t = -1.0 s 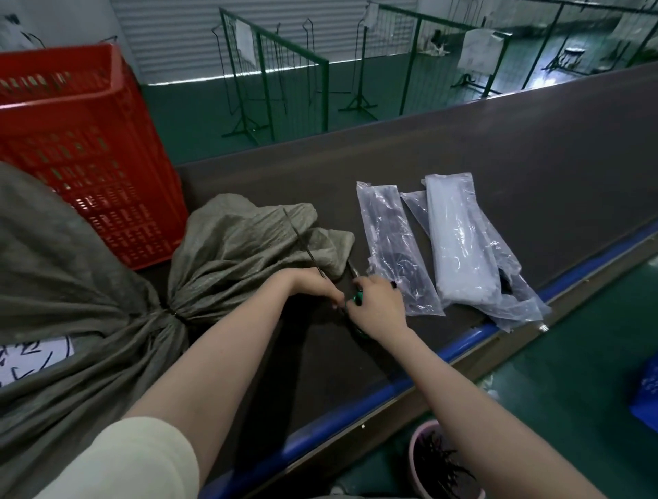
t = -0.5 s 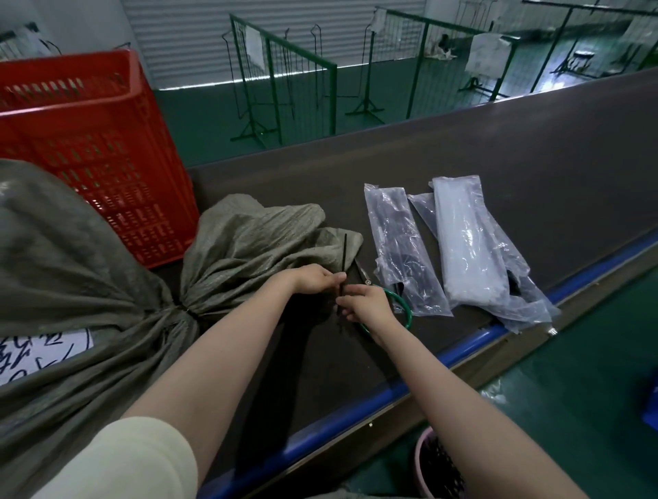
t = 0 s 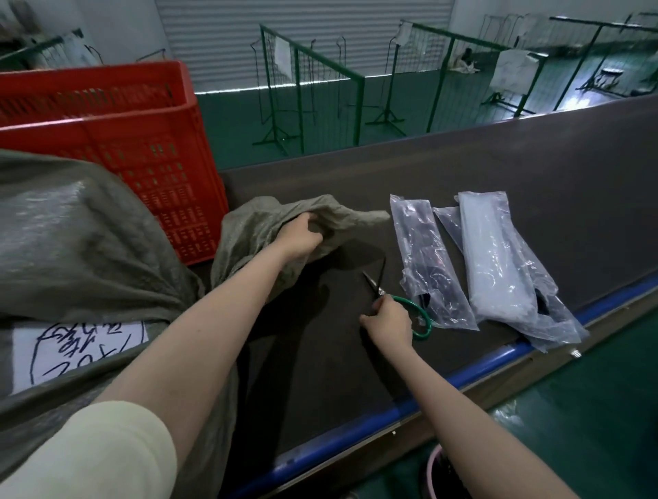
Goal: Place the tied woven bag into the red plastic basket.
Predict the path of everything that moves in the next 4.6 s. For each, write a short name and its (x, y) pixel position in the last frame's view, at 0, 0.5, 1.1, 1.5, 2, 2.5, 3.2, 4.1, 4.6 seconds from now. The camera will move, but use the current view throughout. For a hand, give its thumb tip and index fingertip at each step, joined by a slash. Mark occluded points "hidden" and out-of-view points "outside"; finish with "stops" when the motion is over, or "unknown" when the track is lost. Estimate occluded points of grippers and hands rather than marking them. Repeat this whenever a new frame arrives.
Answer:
gray-green woven bag: (118, 314) (95, 345) (83, 311) (140, 252) (114, 247) (24, 113) outside outside (52, 115)
left hand: (319, 236)/(316, 217) (195, 270)/(195, 261) (34, 146)/(29, 159) outside outside unknown
right hand: (364, 317)/(373, 311) (220, 294)/(229, 300) (141, 150)/(143, 139) (4, 65)/(61, 108) (66, 161)/(110, 141) outside unknown

